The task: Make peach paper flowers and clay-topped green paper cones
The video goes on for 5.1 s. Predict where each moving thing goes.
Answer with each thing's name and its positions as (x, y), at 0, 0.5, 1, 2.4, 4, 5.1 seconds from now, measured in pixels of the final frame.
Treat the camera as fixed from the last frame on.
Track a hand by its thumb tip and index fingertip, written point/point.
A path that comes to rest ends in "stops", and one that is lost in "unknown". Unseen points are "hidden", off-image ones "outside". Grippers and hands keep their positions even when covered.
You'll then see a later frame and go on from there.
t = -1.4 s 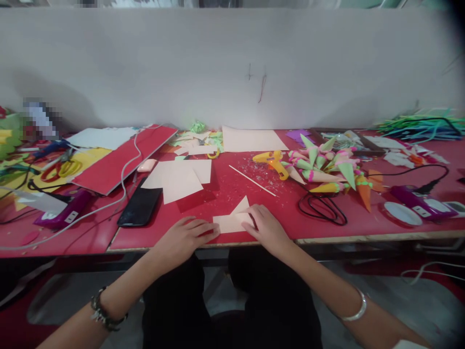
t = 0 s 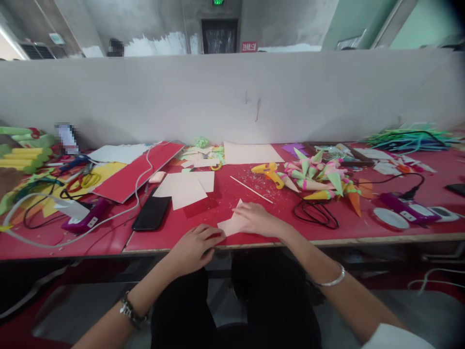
peach paper folded into a triangle: (232, 223) (244, 223) (248, 218) (250, 219) (234, 217) (237, 226)
left hand: (212, 248)/(226, 240) (233, 224)/(235, 219) (240, 225)/(238, 213) (241, 221)/(240, 213) (209, 163)/(208, 156) (228, 239)/(230, 237)
right hand: (240, 229)/(230, 210) (251, 210)/(243, 218) (248, 206)/(244, 201) (255, 218)/(252, 213) (246, 225)/(240, 209) (253, 233)/(249, 237)

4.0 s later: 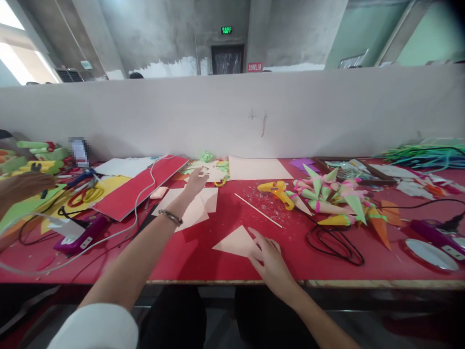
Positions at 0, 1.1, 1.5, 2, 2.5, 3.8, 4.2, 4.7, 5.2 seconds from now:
peach paper folded into a triangle: (238, 243) (242, 255) (240, 254) (240, 255) (239, 254) (241, 255) (242, 254) (242, 248) (234, 234)
left hand: (213, 180)/(212, 173) (231, 272)/(234, 268) (227, 261)/(216, 271) (225, 259)/(215, 270) (223, 261)/(224, 258) (216, 269)/(229, 253) (214, 270)/(227, 246) (230, 259)/(233, 256) (228, 263)/(236, 251)
right hand: (252, 253)/(246, 233) (260, 267)/(255, 270) (253, 252)/(264, 264) (255, 250)/(261, 260) (255, 249)/(259, 257) (278, 276)/(262, 264) (284, 265)/(275, 262) (252, 264)/(247, 236) (254, 260)/(248, 244)

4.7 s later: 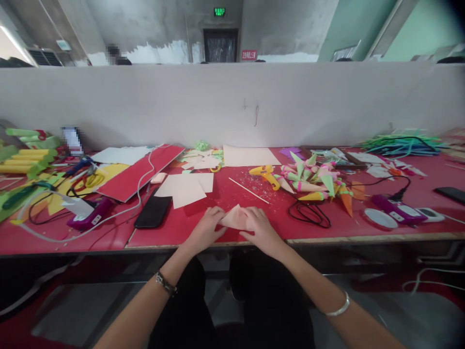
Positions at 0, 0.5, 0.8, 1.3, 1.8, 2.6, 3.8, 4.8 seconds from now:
peach paper folded into a triangle: (235, 218) (229, 208) (234, 198) (223, 182) (216, 190) (218, 194) (219, 207) (215, 207)
left hand: (225, 227)/(228, 224) (223, 230)/(230, 221) (221, 222)/(231, 210) (211, 185)/(209, 186) (211, 195)/(210, 199) (215, 203)/(217, 210) (222, 208)/(224, 210) (216, 203)/(222, 208)
right hand: (243, 229)/(239, 208) (244, 226)/(240, 214) (248, 205)/(241, 203) (235, 187)/(236, 193) (225, 196)/(227, 197) (221, 201)/(219, 206) (219, 212)/(216, 212) (225, 200)/(224, 211)

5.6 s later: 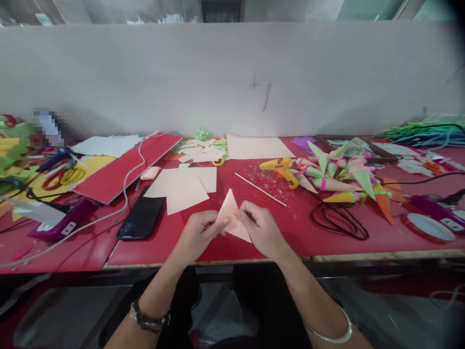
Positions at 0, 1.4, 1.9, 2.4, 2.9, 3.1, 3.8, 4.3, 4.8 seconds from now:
peach paper folded into a triangle: (232, 216) (227, 215) (235, 214) (232, 218) (231, 210) (235, 209) (238, 218) (238, 225) (230, 208)
left hand: (229, 220)/(221, 236) (221, 219)/(212, 241) (231, 222)/(228, 239) (225, 218)/(222, 239) (225, 223)/(231, 243) (232, 224)/(233, 245) (233, 234)/(230, 254) (234, 236)/(228, 257) (226, 222)/(224, 243)
right hand: (235, 210)/(247, 225) (231, 224)/(229, 222) (235, 214)/(242, 213) (241, 212)/(231, 205) (233, 221)/(233, 228) (233, 217)/(242, 223) (230, 226)/(240, 235) (235, 211)/(239, 223) (227, 221)/(230, 223)

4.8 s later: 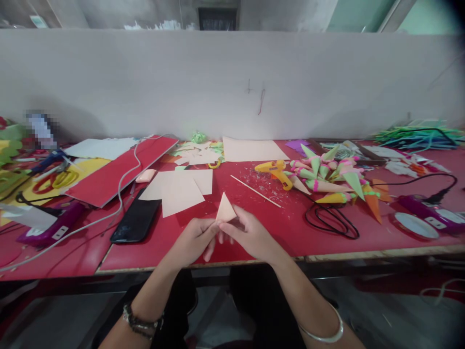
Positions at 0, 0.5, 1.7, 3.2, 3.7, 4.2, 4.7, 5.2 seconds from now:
peach paper folded into a triangle: (225, 209) (226, 208) (235, 187) stops
peach paper square: (181, 194) (181, 194) (194, 190) (242, 218) stops
left hand: (222, 223)/(219, 244) (226, 225)/(221, 248) (186, 195)/(189, 192) (241, 237)/(238, 208) unknown
right hand: (222, 222)/(225, 224) (234, 208)/(238, 228) (236, 206)/(235, 186) (242, 219)/(247, 223) (235, 215)/(244, 218) (235, 213)/(242, 217) (234, 212)/(237, 215) (236, 210)/(244, 215)

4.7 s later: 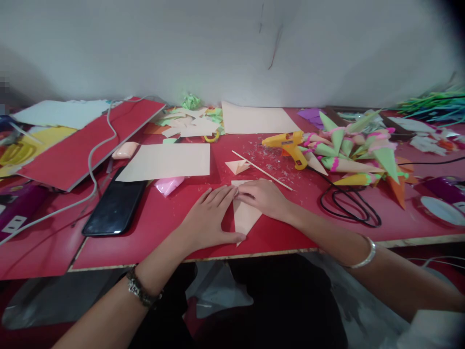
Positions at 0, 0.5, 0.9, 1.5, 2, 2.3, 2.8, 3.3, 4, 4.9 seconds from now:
peach paper square: (246, 210) (246, 209) (247, 205) (250, 202) (250, 202) (251, 202) (249, 203) (248, 223) (239, 228) (242, 218)
left hand: (246, 239)/(238, 189) (243, 240)/(241, 203) (243, 241)/(245, 209) (243, 243)/(247, 213) (240, 243)/(248, 213) (240, 243)/(249, 213) (248, 246)/(250, 204) (251, 258)/(251, 227) (228, 247)/(242, 238) (230, 235)/(218, 241)
right hand: (235, 196)/(238, 198) (237, 193)/(247, 200) (259, 201)/(248, 203) (258, 241)/(238, 235) (272, 233)/(259, 220) (284, 209)/(276, 197) (268, 226)/(257, 206) (273, 259)/(257, 229) (260, 251)/(243, 232) (250, 231)/(249, 228)

